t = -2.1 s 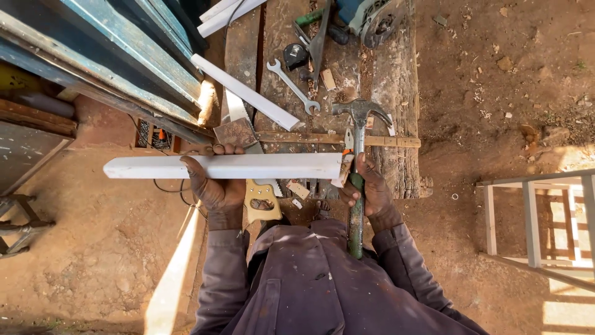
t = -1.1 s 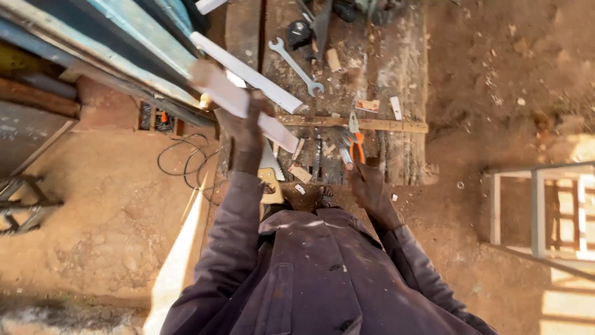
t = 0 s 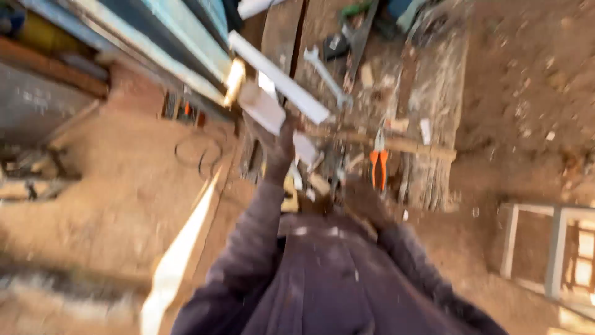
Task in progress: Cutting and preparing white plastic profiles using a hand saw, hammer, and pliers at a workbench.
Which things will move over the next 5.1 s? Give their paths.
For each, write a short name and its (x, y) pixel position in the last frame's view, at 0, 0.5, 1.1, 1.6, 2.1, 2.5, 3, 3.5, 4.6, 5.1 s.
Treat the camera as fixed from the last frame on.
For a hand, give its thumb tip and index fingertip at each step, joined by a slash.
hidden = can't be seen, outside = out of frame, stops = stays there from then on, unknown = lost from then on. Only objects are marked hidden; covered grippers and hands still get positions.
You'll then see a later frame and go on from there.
white rectangular bar: (277, 125) (265, 124) (244, 123) (254, 115) (256, 118) (294, 91) (275, 90) (246, 104) (267, 144) (303, 138)
claw hammer with green handle: (341, 177) (336, 172) (354, 190) (369, 156) (372, 171) (385, 188) (397, 122) (370, 125) (391, 195) (395, 195)
small wood scrap with nail and white tip: (316, 162) (311, 165) (316, 161) (327, 158) (323, 162) (332, 141) (330, 142) (325, 144) (356, 162) (356, 162)
left hand: (294, 113)/(289, 118) (283, 106)/(280, 108) (254, 88)/(264, 100) (268, 103)/(272, 108) (268, 102)/(271, 103) (314, 83)/(312, 90) (287, 73)/(288, 84) (235, 89)/(250, 103) (217, 147)/(241, 142) (291, 148)/(303, 154)
right hand: (340, 183)/(347, 193) (337, 170)/(346, 181) (359, 194)/(360, 185) (363, 172)/(364, 160) (371, 174)/(369, 193) (388, 196)/(373, 210) (389, 150)/(373, 164) (372, 139)/(360, 167) (392, 192)/(381, 209) (395, 197)/(383, 213)

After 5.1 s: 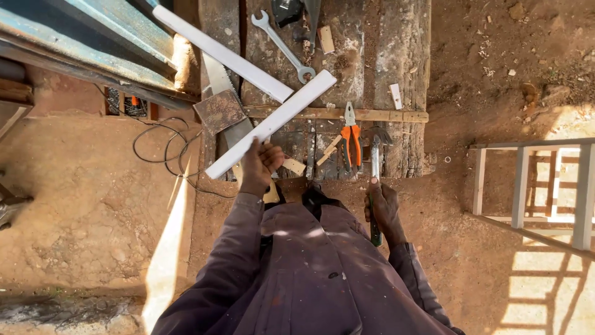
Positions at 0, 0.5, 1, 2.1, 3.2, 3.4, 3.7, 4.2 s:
claw hammer with green handle: (376, 175) (381, 177) (374, 161) (369, 149) (340, 141) (331, 150) (318, 143) (321, 146)
small wood scrap with nail and white tip: (332, 144) (318, 150) (323, 161) (324, 162) (304, 141) stops
left hand: (259, 138)/(274, 142) (317, 159)/(315, 157) (320, 168)/(322, 167) (333, 171)/(328, 167) (298, 145)/(299, 138) (298, 146)/(298, 139) (300, 144)/(298, 134) (305, 142)/(301, 133)
right hand: (376, 177)/(366, 194) (381, 181)/(370, 198) (350, 180)/(359, 185) (342, 172)/(349, 161) (342, 142)/(331, 157) (335, 152)/(326, 169) (323, 150)/(325, 168) (329, 159)/(337, 167)

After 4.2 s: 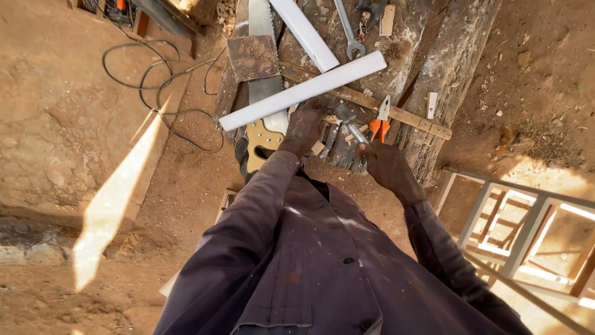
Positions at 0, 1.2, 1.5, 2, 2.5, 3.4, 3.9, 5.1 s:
claw hammer with green handle: (358, 136) (366, 144) (365, 143) (370, 129) (396, 151) (409, 135) (389, 158) (411, 194)
small wood scrap with nail and white tip: (331, 119) (331, 119) (333, 120) (334, 119) (332, 119) (336, 142) (350, 145) (346, 187)
left hand: (330, 124)/(328, 113) (326, 123)/(326, 115) (323, 123)/(326, 115) (324, 123)/(326, 116) (325, 123)/(324, 118) (331, 145)/(329, 142) (345, 148)/(342, 143) (371, 163)/(357, 177)
right hand: (364, 153)/(366, 162) (372, 149)/(363, 169) (369, 146)/(358, 168) (376, 131)/(361, 154) (395, 159)/(374, 167) (402, 140)/(403, 157) (363, 165)/(366, 157) (401, 187)/(394, 204)

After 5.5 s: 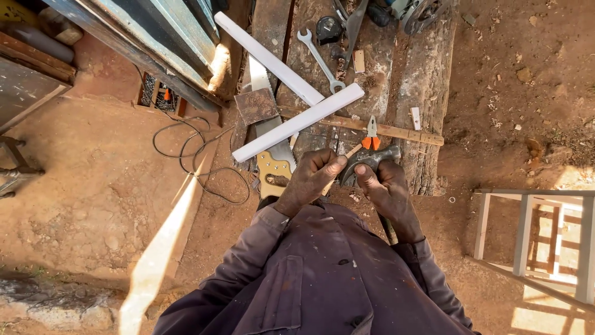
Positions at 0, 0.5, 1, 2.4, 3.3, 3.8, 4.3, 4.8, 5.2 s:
claw hammer with green handle: (375, 172) (375, 173) (374, 172) (377, 188) (385, 202) (389, 197) (368, 209) (402, 203) (402, 200)
small wood scrap with nail and white tip: (328, 185) (331, 187) hidden (324, 180) (339, 187) (326, 183) (316, 180) (318, 174) (321, 144)
left hand: (344, 156)/(332, 176) (349, 156)/(334, 178) (343, 147)/(334, 171) (337, 149)/(338, 177) (348, 157)/(349, 179) (354, 167)/(344, 197) (328, 172)/(331, 192) (317, 184)/(315, 191) (320, 145)/(322, 147)
right hand: (359, 163)/(366, 191) (357, 168)/(366, 192) (347, 165)/(364, 189) (359, 195)/(363, 175) (366, 214)/(369, 185) (374, 207)/(370, 190) (350, 214)/(362, 208) (391, 187)/(382, 203) (393, 185)/(381, 201)

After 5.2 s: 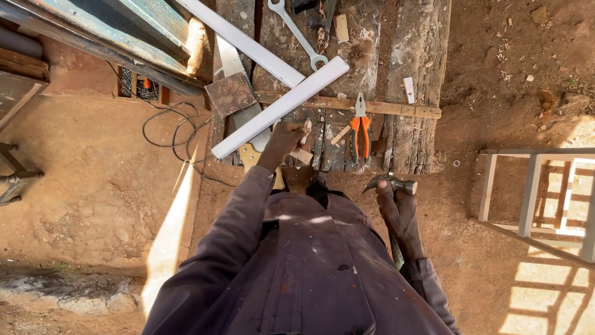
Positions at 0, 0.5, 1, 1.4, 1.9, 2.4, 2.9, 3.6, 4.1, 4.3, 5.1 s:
claw hammer with green handle: (391, 194) (393, 192) (386, 190) (381, 201) (382, 192) (353, 162) (318, 121) (313, 120) (316, 129) stops
small wood scrap with nail and white tip: (306, 130) (307, 117) (303, 111) (305, 115) (311, 123) (306, 117) (308, 113) (309, 117) (310, 111) (305, 114) (304, 117)
left hand: (305, 133)/(308, 133) (306, 119)/(305, 116) (300, 119)/(298, 120) (303, 126)/(302, 123) (306, 129)/(303, 125) (308, 128)/(299, 117) (304, 122)/(300, 120) (306, 124)/(301, 123) (302, 124)/(298, 125) stops
right hand: (380, 178)/(369, 194) (380, 188)/(375, 196) (374, 184)/(374, 203) (366, 200)/(370, 207) (371, 190)/(365, 201) (357, 168)/(347, 188) (323, 130)/(327, 149) (315, 130)/(329, 145) (317, 139)/(339, 148) (325, 136)/(341, 151) (320, 138)/(337, 150)

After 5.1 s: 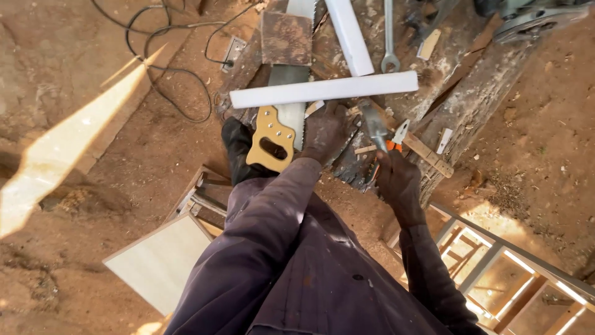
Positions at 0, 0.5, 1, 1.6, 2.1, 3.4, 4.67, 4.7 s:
claw hammer with green handle: (379, 140) (383, 138) (368, 157) (371, 138) (375, 139) (403, 154) (428, 182) (426, 180)
small wood scrap with nail and white tip: (353, 111) (353, 112) (355, 112) (361, 105) (361, 106) (360, 125) (382, 149) (382, 149)
left hand: (349, 120)/(338, 117) (351, 120)/(340, 116) (346, 120)/(342, 117) (346, 121)/(345, 116) (352, 123)/(347, 115) (355, 130)/(349, 122) (383, 159)/(387, 150) (384, 159)/(388, 151)
right hand: (376, 153)/(381, 170) (384, 155)/(386, 167) (379, 161)/(389, 170) (374, 155)/(387, 172) (383, 155)/(383, 177) (387, 155)/(380, 172) (446, 179)/(415, 160) (439, 174)/(415, 160)

